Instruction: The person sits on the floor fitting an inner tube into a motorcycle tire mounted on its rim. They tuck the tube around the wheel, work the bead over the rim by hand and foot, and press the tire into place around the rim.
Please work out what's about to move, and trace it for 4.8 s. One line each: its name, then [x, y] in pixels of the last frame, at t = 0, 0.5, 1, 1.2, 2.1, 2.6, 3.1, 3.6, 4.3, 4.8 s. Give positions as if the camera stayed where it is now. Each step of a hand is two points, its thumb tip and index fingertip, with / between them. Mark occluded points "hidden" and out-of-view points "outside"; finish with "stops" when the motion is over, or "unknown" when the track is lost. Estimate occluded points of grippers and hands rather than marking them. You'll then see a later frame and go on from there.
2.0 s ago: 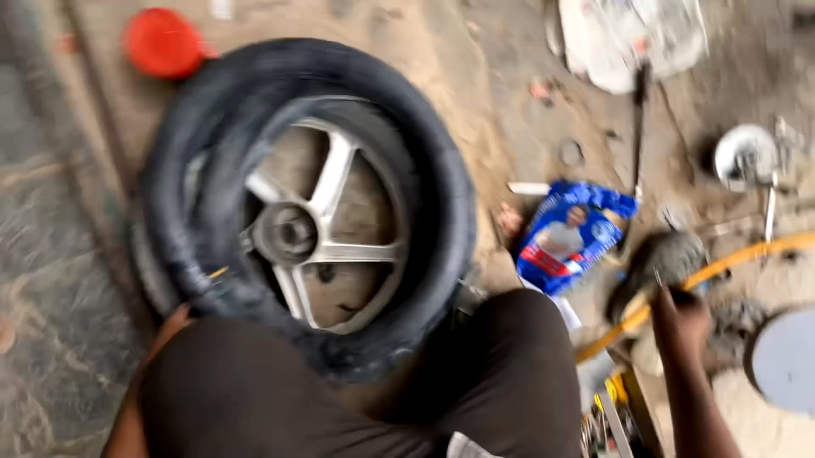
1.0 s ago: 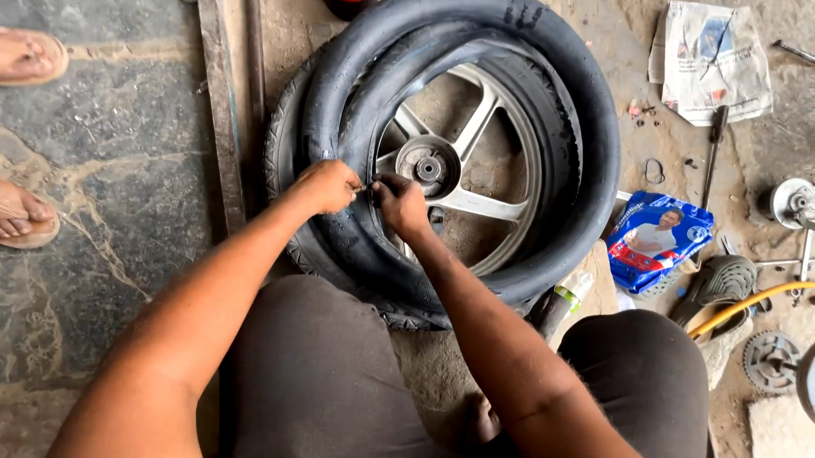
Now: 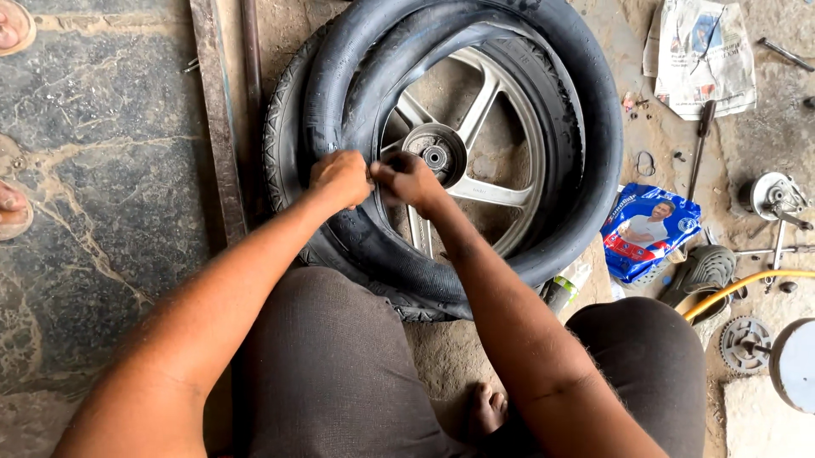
black inner tube with brass valve: [601, 127] [606, 129] [597, 131] [603, 131] [586, 135] [465, 118] [606, 93] [783, 110] [565, 156] [638, 130]
flat old rubber tube with blue stripe: [364, 108] [364, 108] [364, 108] [364, 108] [364, 108] [364, 108] [361, 140] [322, 137] [289, 184] [312, 184]
left hand: [361, 191]/[354, 185] [362, 190]/[362, 190] [369, 190]/[358, 201] [374, 189]/[358, 191] [259, 131]/[260, 119] [211, 204]/[182, 191] [396, 249]/[409, 228] [287, 218]/[296, 199] [271, 130]/[251, 121] [336, 159]/[315, 124]
right hand: [376, 172]/[373, 172] [384, 169]/[389, 175] [380, 169]/[382, 174] [382, 174]/[381, 172] [383, 294]/[396, 244] [501, 218]/[496, 170] [632, 165]/[629, 110] outside [578, 172]/[572, 185] [616, 157]/[616, 159]

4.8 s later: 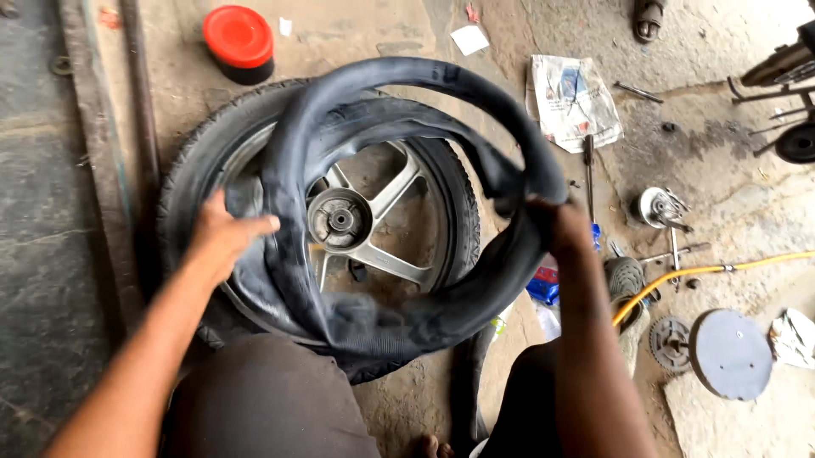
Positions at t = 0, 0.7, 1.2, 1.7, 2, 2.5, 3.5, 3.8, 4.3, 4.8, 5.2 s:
black inner tube with brass valve: [541, 172] [451, 289] [481, 191] [499, 192] [486, 177] [494, 165] [478, 199] [466, 207] [501, 42] [433, 131] [425, 147]
flat old rubber tube with blue stripe: [252, 261] [56, 103] [145, 280] [168, 188] stops
left hand: [273, 227]/[248, 196] [83, 163]/[34, 125] [170, 195]/[134, 181] [316, 131]/[324, 135] [298, 100]/[305, 104] [291, 179]/[236, 135] [218, 277]/[190, 240] [230, 263]/[173, 221] [43, 253]/[68, 218] [173, 254]/[118, 235] [196, 334]/[181, 317]
right hand: [525, 200]/[527, 201] [734, 138]/[704, 114] [486, 227]/[484, 234] [498, 229]/[499, 212] [492, 220]/[492, 200] [499, 198]/[502, 198] [474, 265]/[494, 228] [480, 262]/[499, 243] [670, 171]/[650, 140] [382, 294]/[377, 242] [418, 356]/[392, 333]

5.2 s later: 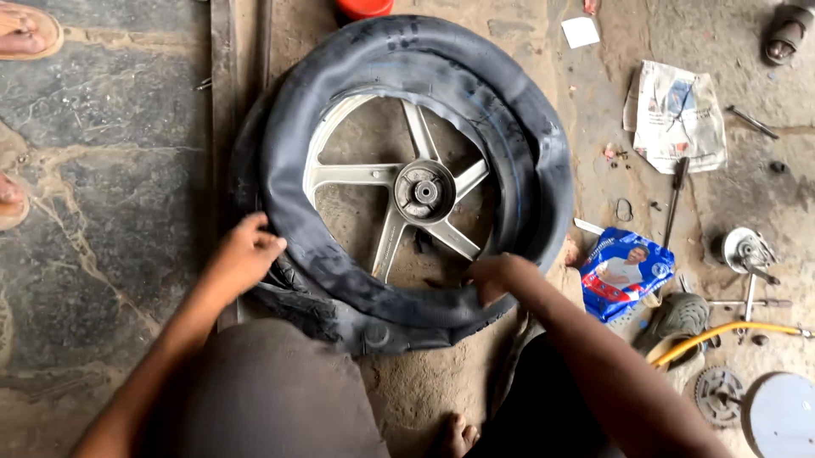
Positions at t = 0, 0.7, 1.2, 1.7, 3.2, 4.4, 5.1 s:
black inner tube with brass valve: [528, 108] [545, 81] [539, 90] [510, 83] [471, 97] [460, 104] [429, 107]
flat old rubber tube with blue stripe: [299, 305] [267, 196] [253, 179] [278, 107] [362, 332] [238, 144] [272, 113]
left hand: [281, 243]/[270, 226] [325, 292]/[327, 281] [286, 220]/[297, 224] [259, 285]/[265, 268] [319, 320]/[325, 319] [289, 270]/[287, 271] [212, 199]/[210, 189]
right hand: [471, 316]/[448, 289] [395, 323]/[387, 316] [407, 323]/[394, 299] [411, 296]/[393, 285] [378, 306]/[378, 293] [385, 292]/[393, 244] [338, 130]/[347, 131]

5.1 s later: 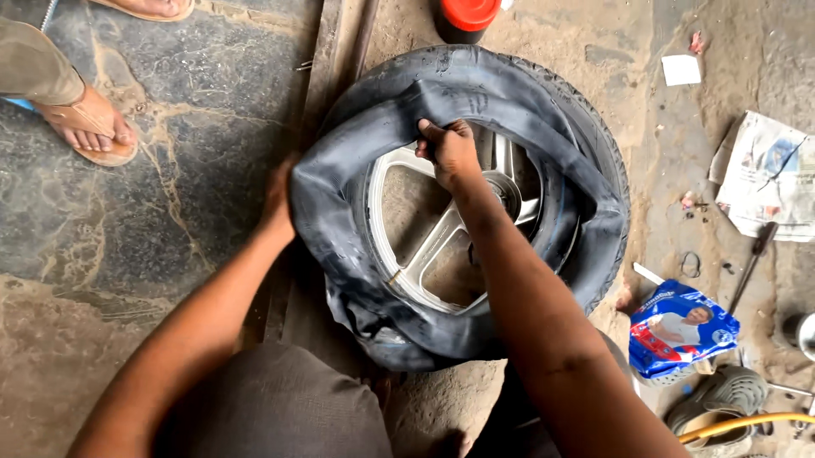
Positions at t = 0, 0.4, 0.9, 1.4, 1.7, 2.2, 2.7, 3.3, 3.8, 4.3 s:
black inner tube with brass valve: [516, 121] [479, 119] [469, 126] [473, 114] [473, 86] [472, 73] [489, 99] [484, 120] [480, 113] [493, 113]
flat old rubber tube with blue stripe: [369, 95] [333, 90] [319, 103] [300, 252] [317, 260] [280, 164] [308, 178] [317, 198] [315, 180] [326, 171]
left hand: [299, 158]/[298, 150] [302, 137]/[295, 138] [300, 146]/[302, 134] [265, 158]/[244, 134] [271, 196]/[300, 198] [300, 199]/[271, 181] [309, 196]/[308, 184] [317, 194]/[314, 193] [310, 163]/[310, 160] [312, 146]/[312, 135]
right hand: [425, 122]/[433, 125] [396, 111]/[393, 121] [366, 123]/[362, 126] [379, 154]/[373, 146] [349, 260]/[352, 244] [336, 260]/[339, 245] [437, 316]/[428, 268] [431, 327]/[428, 291] [430, 330]/[427, 289] [464, 303]/[466, 276]

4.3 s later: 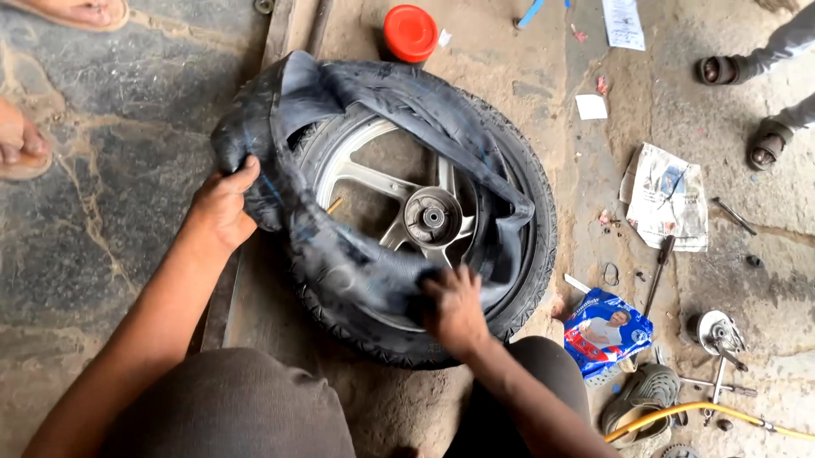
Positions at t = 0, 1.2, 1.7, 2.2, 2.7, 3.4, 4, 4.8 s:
black inner tube with brass valve: [439, 134] [463, 146] [463, 147] [490, 158] [534, 151] [494, 143] stops
flat old rubber tube with blue stripe: [274, 184] [296, 220] [295, 217] [315, 204] [313, 196] [303, 202] [284, 193] [283, 194]
left hand: [257, 160]/[259, 148] [264, 169]/[266, 166] [277, 169]/[299, 165] [307, 151]/[315, 141] [324, 159]/[288, 163] [519, 185]/[507, 194] [516, 220]/[515, 218] [500, 205]/[502, 197]
right hand: [410, 315]/[413, 289] [387, 330]/[388, 338] [380, 302]/[373, 291] [456, 355]/[456, 308] [543, 266]/[561, 273] [530, 232]/[545, 236] [516, 244]/[524, 245] [499, 253]/[532, 232]

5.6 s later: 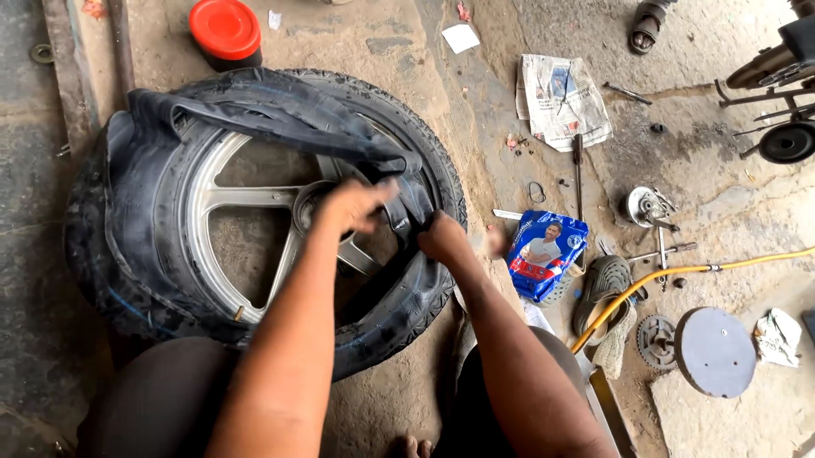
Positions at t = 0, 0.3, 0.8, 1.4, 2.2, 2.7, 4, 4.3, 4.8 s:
black inner tube with brass valve: [337, 137] [323, 140] [327, 142] [316, 131] [350, 131] [343, 136] [315, 138] [309, 127] [314, 153]
flat old rubber tube with blue stripe: [134, 305] [130, 309] [135, 320] [130, 306] [137, 311] [138, 310] [140, 299] [119, 301] [224, 366]
left hand: [401, 202]/[379, 204] [356, 137]/[349, 155] [351, 162]/[345, 152] [289, 127]/[280, 117] [383, 151]/[375, 145] [411, 185]/[405, 188] [384, 184]/[388, 194] [382, 156]/[367, 166] [225, 380]/[243, 323]
right hand: [423, 234]/[430, 230] [413, 243]/[430, 227] [436, 199]/[442, 197] [449, 204]/[452, 205] [445, 204]/[447, 202] [440, 210]/[442, 205] [424, 185]/[429, 193] [407, 210]/[419, 195] [405, 378]/[404, 353]

